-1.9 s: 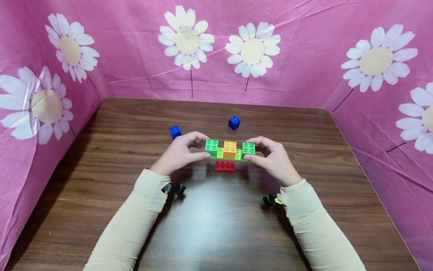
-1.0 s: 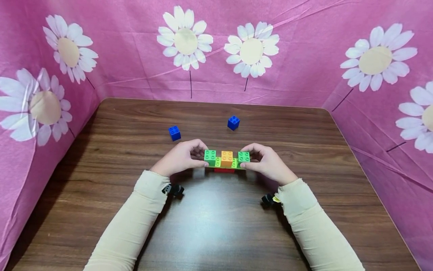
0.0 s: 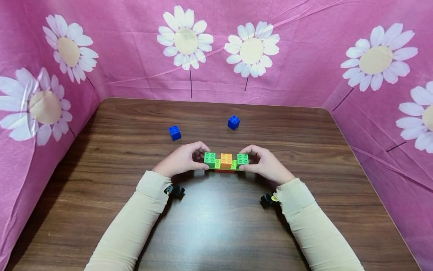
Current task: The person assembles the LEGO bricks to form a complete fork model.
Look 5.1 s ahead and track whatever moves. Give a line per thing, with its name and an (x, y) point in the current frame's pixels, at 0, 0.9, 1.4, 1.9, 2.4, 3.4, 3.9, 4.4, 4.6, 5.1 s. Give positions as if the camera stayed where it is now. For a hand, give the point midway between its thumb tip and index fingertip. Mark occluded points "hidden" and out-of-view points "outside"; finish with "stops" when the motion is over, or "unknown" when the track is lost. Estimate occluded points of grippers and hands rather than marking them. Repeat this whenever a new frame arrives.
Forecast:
left hand: (213, 162) (218, 156) (218, 157) (219, 157) (218, 157) (219, 157) (216, 154) (209, 147) (206, 143) (195, 135)

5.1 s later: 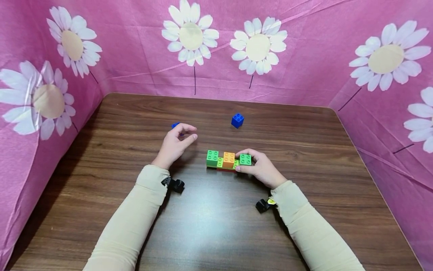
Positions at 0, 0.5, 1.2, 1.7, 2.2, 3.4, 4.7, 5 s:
green and orange LEGO prong assembly: (229, 160) (229, 160) (228, 160) (228, 160) (228, 160) (233, 152) (232, 155) (232, 156)
red LEGO brick: (227, 169) (227, 169) (227, 169) (227, 169) (227, 169) (231, 161) (229, 166) (230, 166)
blue LEGO brick: (176, 126) (176, 126) (178, 129) (178, 129) (179, 130) (205, 147) (230, 171) (230, 171)
left hand: (199, 132) (186, 124) (178, 126) (177, 128) (179, 129) (205, 146) (229, 165) (228, 162)
right hand: (240, 163) (240, 163) (240, 163) (240, 163) (239, 163) (244, 155) (243, 158) (243, 158)

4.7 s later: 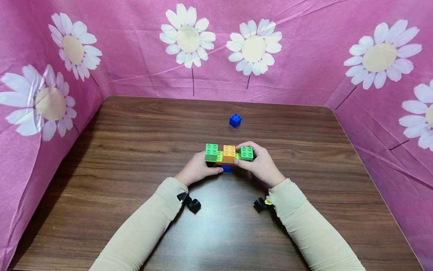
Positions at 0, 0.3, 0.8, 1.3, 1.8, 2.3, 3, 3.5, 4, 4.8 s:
green and orange LEGO prong assembly: (229, 154) (229, 154) (229, 154) (228, 154) (227, 154) (230, 151) (228, 146) (226, 144) (225, 142) (222, 138)
red LEGO brick: (227, 164) (228, 165) (229, 164) (228, 165) (229, 164) (230, 163) (228, 159) (227, 157) (226, 156) (224, 152)
blue LEGO brick: (227, 169) (227, 169) (227, 168) (227, 168) (227, 168) (227, 168) (226, 165) (224, 163) (224, 162) (221, 159)
blue LEGO brick: (235, 120) (235, 120) (235, 120) (235, 120) (235, 120) (235, 120) (235, 120) (235, 125) (235, 136) (218, 169)
left hand: (226, 164) (226, 161) (225, 160) (226, 160) (224, 160) (227, 158) (225, 154) (223, 152) (222, 151) (219, 148)
right hand: (240, 156) (240, 157) (240, 156) (240, 156) (252, 143) (250, 130) (242, 121) (241, 124) (243, 139) (226, 171)

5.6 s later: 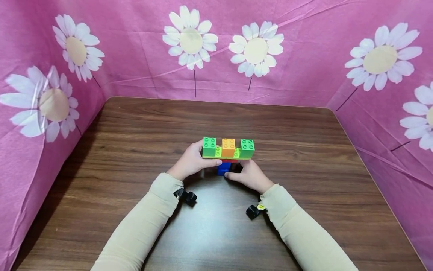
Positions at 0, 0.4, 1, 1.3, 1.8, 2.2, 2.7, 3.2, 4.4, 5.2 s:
left hand: (224, 155) (223, 157) (227, 163) (227, 166) stops

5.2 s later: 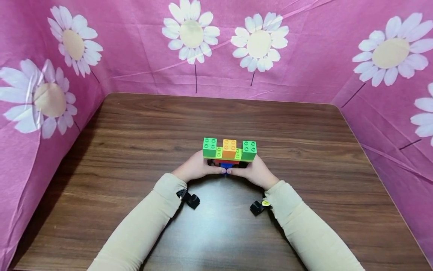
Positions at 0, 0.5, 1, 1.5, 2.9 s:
green and orange LEGO prong assembly: (229, 150) (236, 138) (234, 133) (234, 132) (231, 132)
red LEGO brick: (227, 162) (233, 150) (232, 146) (232, 145) (231, 138)
blue LEGO brick: (227, 166) (232, 154) (231, 152) (231, 152) (231, 145)
blue LEGO brick: (226, 172) (230, 161) (229, 160) stops
left hand: (231, 164) (230, 156) stops
right hand: (231, 163) (236, 154) (237, 154) (238, 155) (239, 157)

